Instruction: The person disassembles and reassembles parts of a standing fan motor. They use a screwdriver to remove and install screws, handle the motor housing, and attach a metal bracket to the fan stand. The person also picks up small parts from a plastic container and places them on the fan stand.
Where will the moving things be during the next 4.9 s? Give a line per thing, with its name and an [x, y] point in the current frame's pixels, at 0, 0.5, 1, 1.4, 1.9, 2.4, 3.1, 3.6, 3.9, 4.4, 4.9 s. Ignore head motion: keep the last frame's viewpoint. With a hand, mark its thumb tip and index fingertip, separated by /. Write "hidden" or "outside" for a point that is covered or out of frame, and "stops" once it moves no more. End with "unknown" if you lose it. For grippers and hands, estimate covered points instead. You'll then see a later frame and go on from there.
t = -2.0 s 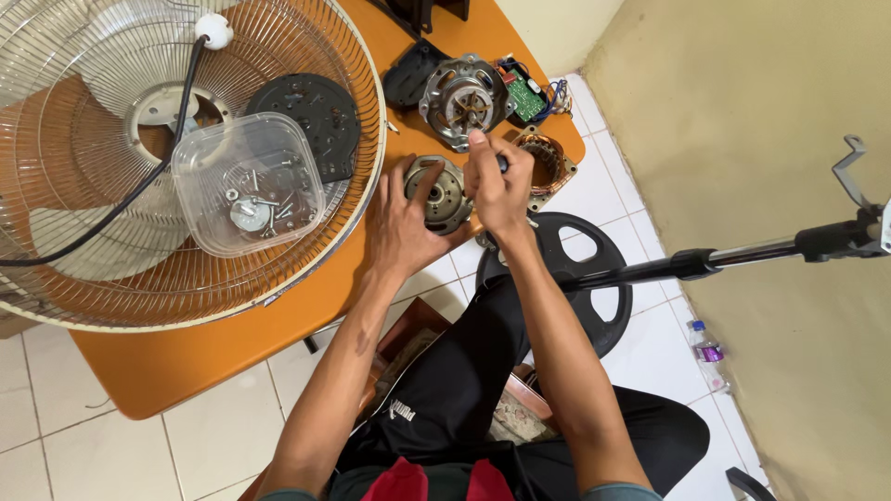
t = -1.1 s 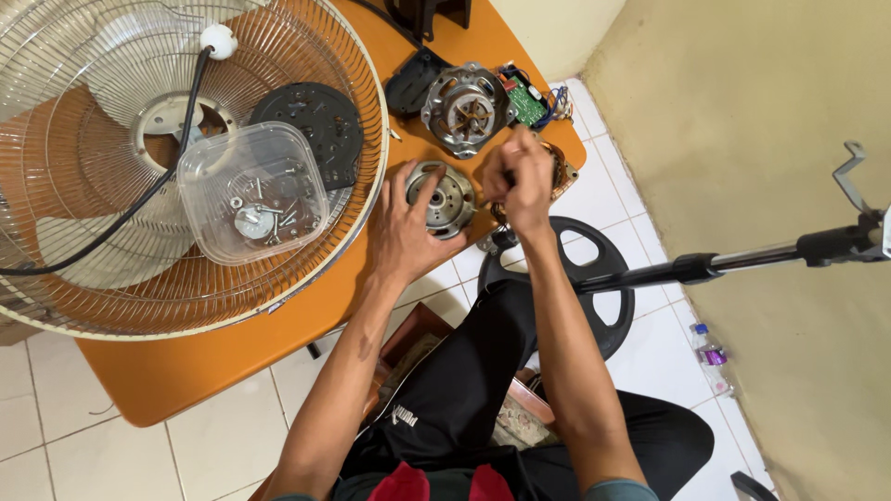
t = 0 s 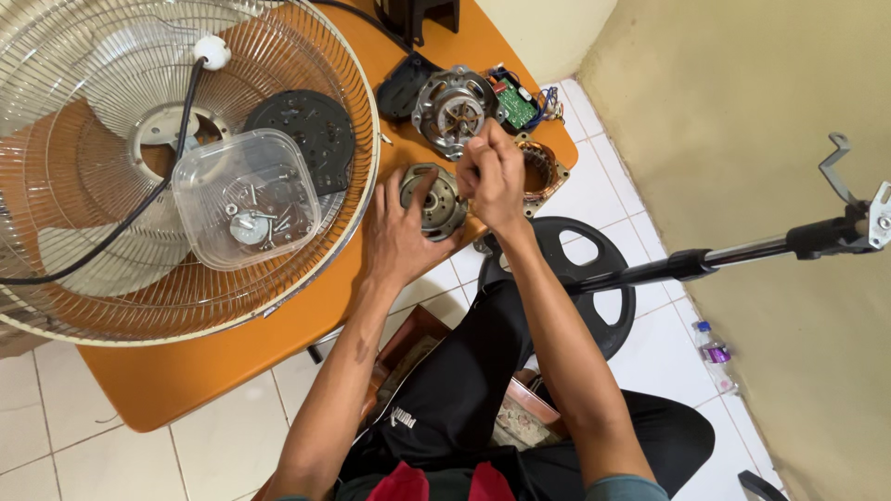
black-handled screwdriver: [476, 175] [482, 176] [481, 163] [486, 155] [477, 152] [462, 185] [457, 163] [466, 161] [462, 188] [457, 186] hidden
right hand: [479, 139]/[478, 159] [485, 140]/[485, 159] [460, 140]/[472, 163] [474, 142]/[472, 154] [463, 135]/[462, 165] [478, 134]/[471, 170] [440, 163]/[449, 171] [448, 146]/[446, 153] [480, 144]/[475, 179] [470, 145]/[467, 176] [469, 150]/[472, 184]

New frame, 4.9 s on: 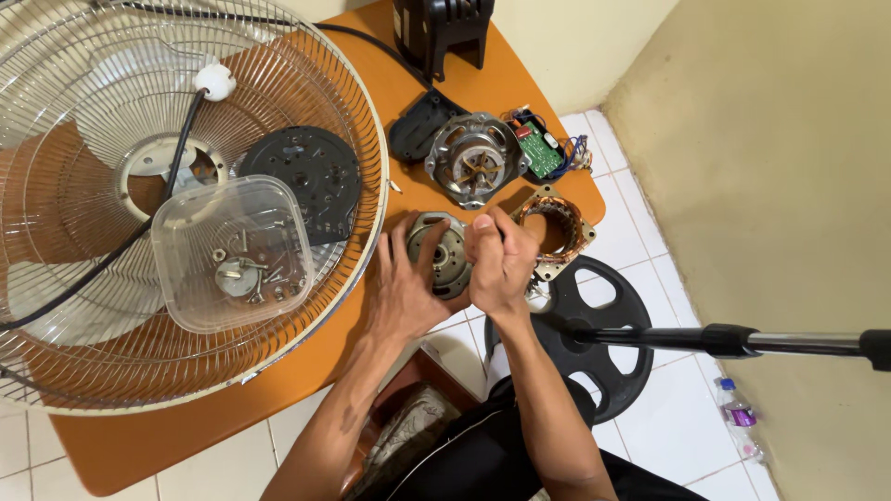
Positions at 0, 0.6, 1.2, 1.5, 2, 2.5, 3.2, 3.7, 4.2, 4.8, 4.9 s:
black-handled screwdriver: hidden hidden [483, 215] [472, 252] [424, 269] [604, 252] [551, 255] [589, 328] [669, 416] outside outside
round silver motor end cover: [439, 255] [439, 253] [438, 247] [437, 250] [441, 244] [443, 257] [420, 264] stops
copper-wound motor stator: [553, 230] [553, 230] [553, 230] [553, 230] [553, 230] [553, 230] [519, 237] stops
left hand: [473, 292]/[443, 219] [471, 296]/[442, 222] [474, 289]/[440, 221] [472, 289]/[441, 222] [459, 274]/[443, 224] [476, 265]/[457, 219] [464, 220]/[461, 164] [551, 339]/[559, 300] [629, 398]/[644, 384] [837, 358]/[851, 308] [862, 330]/outside
right hand: [485, 217]/[485, 251] [490, 224]/[500, 257] [473, 220]/[466, 225] [484, 218]/[470, 228] [408, 262]/[408, 262] [591, 227]/[597, 237] [551, 239]/[557, 251] [660, 303]/[627, 288] [684, 416]/[688, 400] outside/[815, 485] outside/[822, 488]

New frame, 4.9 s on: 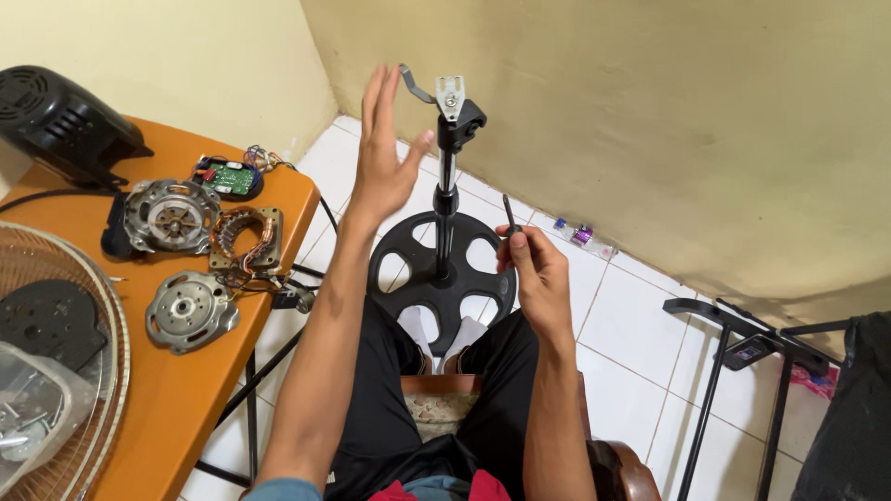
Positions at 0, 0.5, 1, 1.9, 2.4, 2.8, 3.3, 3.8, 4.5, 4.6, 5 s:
black-handled screwdriver: [512, 227] [513, 183] [505, 126] [500, 146] [484, 160] [477, 165] [489, 156] [505, 151] [554, 174] [554, 179] [550, 162]
black fan stand with metal bracket: [445, 200] [449, 206] [451, 211] [449, 208] [453, 215] stops
left hand: [427, 130]/[399, 71] [431, 137]/[433, 117] [449, 156]/[438, 128] [427, 124]/[456, 118] [459, 160]/[467, 157] [457, 165]/[455, 149] [453, 162]/[457, 126] [464, 165]/[453, 124] [474, 173]/[447, 133] [470, 171]/[444, 120] [471, 150]/[459, 104]
right hand: [514, 234]/[498, 232] [507, 193]/[495, 191] [478, 126]/[478, 132] [477, 151]/[485, 133] [460, 167]/[480, 131] [464, 173]/[480, 135] [471, 153]/[485, 123] [475, 161]/[484, 123] [543, 169]/[517, 161] [542, 173]/[514, 164] [516, 163]/[513, 156]

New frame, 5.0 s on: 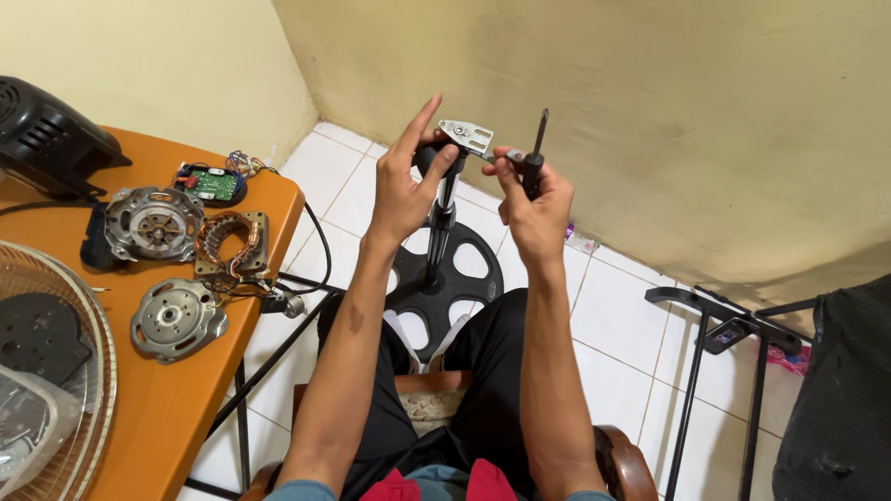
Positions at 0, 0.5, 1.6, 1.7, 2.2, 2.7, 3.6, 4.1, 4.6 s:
black-handled screwdriver: [535, 157] [539, 135] [560, 166] [567, 152] [557, 163] [481, 147] [489, 179] [484, 197] [467, 214]
left hand: [455, 150]/[441, 104] [457, 134]/[450, 129] [442, 187]/[426, 155] [443, 188]/[427, 155] [423, 172]/[417, 137] [403, 130]/[417, 102] [417, 147]/[429, 127] [445, 154]/[460, 144] [431, 146]/[442, 139]
right hand: [501, 160]/[497, 154] [513, 135]/[502, 133] [519, 168]/[515, 160] [530, 154]/[525, 149] [530, 166]/[525, 160] [462, 155]/[455, 142] [456, 178]/[457, 170] [455, 193]/[452, 183] [461, 223]/[444, 220]

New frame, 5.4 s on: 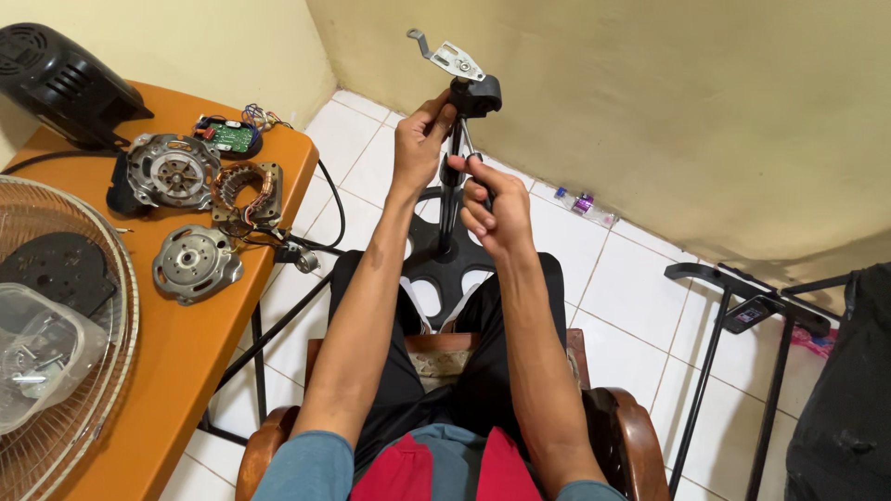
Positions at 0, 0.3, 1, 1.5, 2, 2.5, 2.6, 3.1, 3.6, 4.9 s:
black-handled screwdriver: [475, 160] [484, 152] [510, 86] [519, 101] [522, 84] [505, 58] [507, 56] [542, 90] [558, 86] [550, 113]
left hand: [453, 107]/[456, 88] [458, 108]/[456, 90] [471, 104]/[466, 87] [471, 108]/[472, 92] [471, 114]/[462, 89] [440, 80]/[438, 58] [448, 90]/[433, 55] [455, 90]/[457, 60] [451, 91]/[453, 73] [457, 115]/[457, 86]
right hand: [478, 159]/[455, 164] [480, 164]/[487, 160] [494, 94]/[501, 82] [490, 108]/[504, 93] [499, 91]/[504, 78] [480, 69]/[489, 62] [482, 64]/[491, 59] [493, 92]/[512, 98] [518, 86]/[529, 99] [495, 105]/[522, 128]

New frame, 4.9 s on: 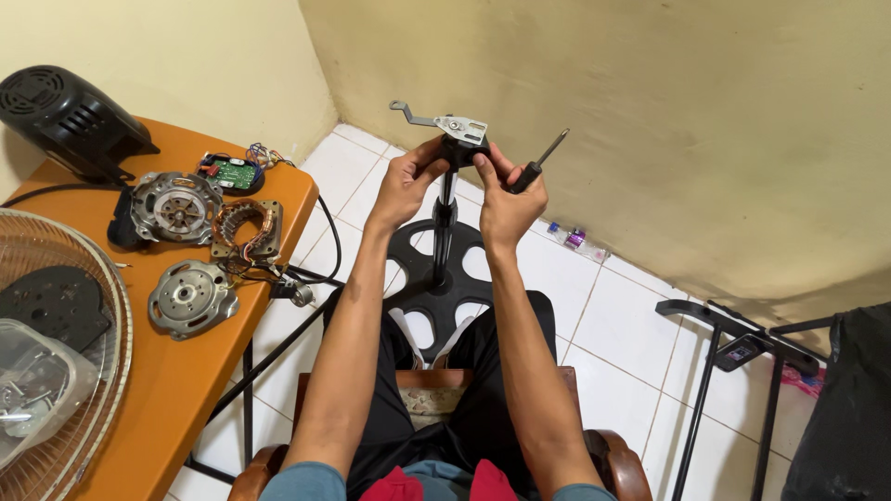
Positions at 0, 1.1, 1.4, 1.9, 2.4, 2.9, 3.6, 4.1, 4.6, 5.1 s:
black-handled screwdriver: [535, 166] [523, 208] [474, 239] [386, 270] [320, 240] [207, 283] [177, 296] [186, 296] [143, 273] [70, 328]
left hand: [448, 164]/[448, 137] [429, 180]/[422, 156] [430, 222]/[412, 206] [375, 273]/[371, 255] [247, 247]/[251, 239] [81, 372]/[81, 365] [65, 395]/[48, 385] [44, 407]/[29, 399] outside outside
right hand: [483, 157]/[509, 179] [495, 206]/[494, 212] [460, 240]/[457, 239] [382, 289]/[381, 264] [342, 246]/[339, 229] [215, 289]/[226, 280] [184, 300]/[185, 287] [191, 305]/[189, 286] [160, 288]/[166, 271] [64, 344]/[70, 318]

